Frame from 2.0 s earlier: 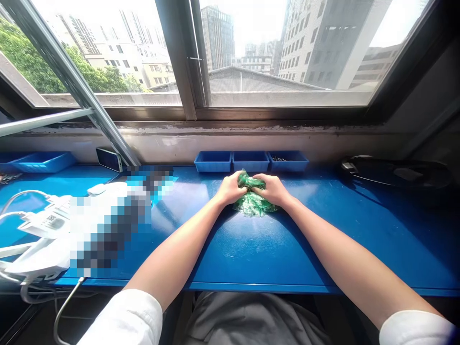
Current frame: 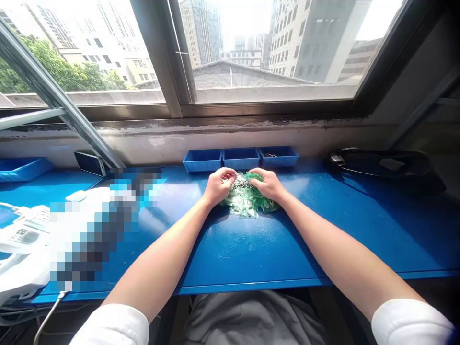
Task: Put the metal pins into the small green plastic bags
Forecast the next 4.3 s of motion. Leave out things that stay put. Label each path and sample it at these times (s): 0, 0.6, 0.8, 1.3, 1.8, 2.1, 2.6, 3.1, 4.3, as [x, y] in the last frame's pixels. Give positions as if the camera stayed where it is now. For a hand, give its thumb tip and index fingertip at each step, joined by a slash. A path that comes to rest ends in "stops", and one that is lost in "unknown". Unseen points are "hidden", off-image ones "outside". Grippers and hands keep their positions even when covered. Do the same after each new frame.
blue plastic tray: [278, 156] [278, 156] [278, 156] [278, 156] [280, 161] [286, 147] [244, 163] [249, 167] [248, 167]
bunch of metal pins: [270, 155] [270, 155] [270, 155] [270, 155] [275, 159] [278, 147] [238, 169] [247, 172] [246, 177]
left hand: [236, 177]/[237, 176] [243, 215]/[244, 176] [248, 204]/[245, 176] [251, 204]/[248, 174] [247, 199]/[243, 183] [236, 172]/[234, 167] [231, 163]/[231, 165] [234, 166]/[236, 163] [235, 180]/[227, 181]
right hand: [250, 180]/[247, 173] [245, 203]/[240, 179] [244, 195]/[242, 180] [280, 165]/[282, 152] [283, 167]/[284, 165] [286, 158]/[287, 156] [250, 176]/[251, 174] [264, 157]/[264, 155] [264, 161]/[264, 156]

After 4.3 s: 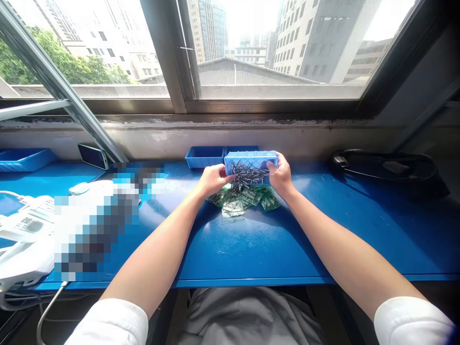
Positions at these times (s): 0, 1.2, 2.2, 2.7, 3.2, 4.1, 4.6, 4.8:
blue plastic tray: [251, 165] [253, 163] [245, 168] [244, 164] [300, 147] [290, 156] [280, 156] [280, 156]
bunch of metal pins: [248, 174] [247, 186] [254, 198] [256, 195] [244, 190] stops
left hand: [237, 178]/[229, 178] [230, 183]/[229, 177] [259, 203]/[260, 190] [256, 192]/[250, 180] [220, 164]/[222, 172] [213, 167]/[210, 162] [211, 169]/[200, 156] [212, 169]/[199, 157]
right hand: [266, 159]/[267, 155] [268, 160]/[269, 154] [263, 176]/[261, 157] [261, 174]/[263, 154] [318, 149]/[321, 149] [306, 150]/[305, 152] [301, 151]/[294, 149] [298, 151]/[299, 150]

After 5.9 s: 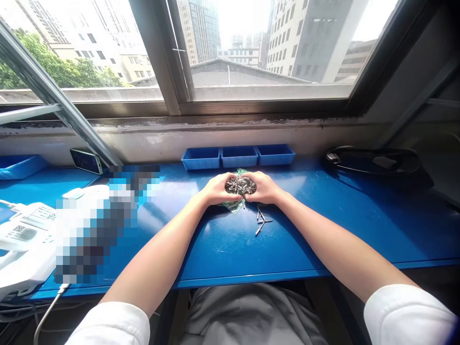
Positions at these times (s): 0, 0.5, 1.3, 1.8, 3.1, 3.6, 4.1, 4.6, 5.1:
bunch of metal pins: [240, 186] [241, 179] [246, 198] [253, 203] [243, 194] stops
left hand: [241, 198]/[238, 177] [237, 186]/[236, 177] [230, 182]/[232, 177] [244, 205]/[244, 178] [238, 198]/[237, 174] [233, 185]/[239, 173] [233, 189]/[242, 181] [214, 169]/[212, 164] [209, 172]/[209, 169]
right hand: [246, 196]/[240, 177] [246, 181]/[252, 177] [246, 197]/[245, 170] [256, 178]/[257, 167] [245, 191]/[241, 167] [249, 181]/[248, 168] [259, 175]/[257, 165] [273, 167]/[265, 166] [265, 172]/[262, 164]

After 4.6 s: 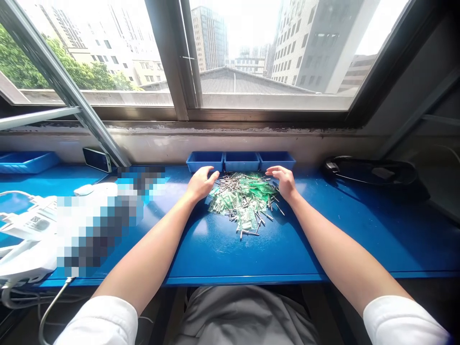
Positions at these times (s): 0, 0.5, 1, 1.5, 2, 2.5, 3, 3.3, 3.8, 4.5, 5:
single metal pin: hidden hidden hidden hidden hidden [266, 268] [266, 268] [266, 268] [256, 264] hidden hidden
left hand: [218, 173]/[216, 168] [212, 175]/[213, 173] [222, 179]/[223, 180] [230, 180]/[227, 174] [234, 186]/[230, 177] [234, 186]/[238, 183] [244, 185]/[250, 182] [237, 189]/[246, 180] [224, 181]/[231, 175] [244, 204]/[241, 181] [253, 221]/[250, 182]
right hand: [273, 173]/[267, 172] [266, 177]/[264, 170] [260, 178]/[257, 174] [253, 173]/[257, 174] [257, 182]/[260, 172] [244, 190]/[245, 177] [255, 177]/[252, 166] [273, 227]/[267, 219] [257, 261]/[261, 261] [244, 192]/[242, 180] [248, 190]/[246, 176]

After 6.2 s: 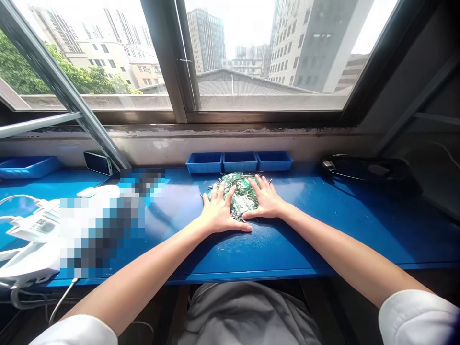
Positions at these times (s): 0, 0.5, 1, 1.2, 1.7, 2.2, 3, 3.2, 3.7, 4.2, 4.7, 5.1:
small green plastic bag: hidden [252, 180] [245, 165] [241, 168] [240, 173] [238, 168] hidden hidden hidden hidden hidden hidden
small green plastic bag: hidden hidden hidden hidden hidden hidden [231, 179] [231, 179] [234, 174] [241, 177] [241, 176] [234, 160]
left hand: [247, 228]/[235, 186] [241, 207]/[235, 171] [236, 174]/[234, 166] [239, 177]/[238, 169] [237, 177]/[235, 167] [234, 170]/[232, 168] [227, 179]/[224, 182] [229, 183]/[226, 185] [232, 167]/[228, 169] [240, 179]/[239, 178] [238, 176]/[237, 166] [235, 175]/[233, 162]
right hand: [244, 218]/[248, 178] [252, 185]/[250, 172] [247, 172]/[246, 169] [243, 175]/[246, 172] [244, 176]/[245, 168] [246, 175]/[245, 167] [253, 177]/[249, 175] [252, 177]/[249, 176] [243, 177]/[243, 175] [244, 179]/[242, 171] [245, 173]/[248, 179] [248, 170]/[249, 171]

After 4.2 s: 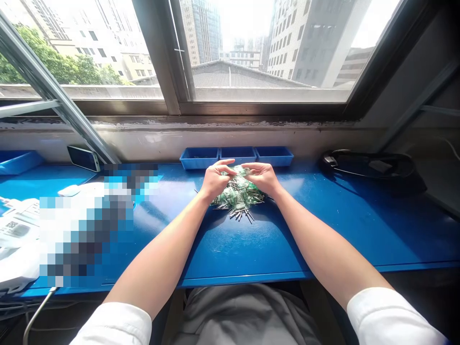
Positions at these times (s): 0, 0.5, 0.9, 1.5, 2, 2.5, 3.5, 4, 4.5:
small green plastic bag: [239, 173] [239, 172] [232, 155] [217, 156] [205, 157] [205, 157] hidden hidden hidden
small green plastic bag: hidden hidden hidden hidden hidden [236, 177] [244, 165] [211, 145] hidden
left hand: [238, 175]/[237, 174] [237, 172]/[235, 161] [233, 171]/[231, 157] [220, 164]/[210, 152] [230, 177]/[234, 175] [233, 171]/[235, 173] [241, 171]/[242, 171] [225, 162]/[209, 145] [218, 163]/[213, 156]
right hand: [242, 175]/[240, 167] [244, 169]/[247, 176] [247, 166]/[248, 167] [246, 170]/[246, 172] [239, 203]/[240, 189] [237, 184]/[244, 180] [248, 163]/[249, 162] [248, 171]/[246, 166] [247, 174]/[244, 172]

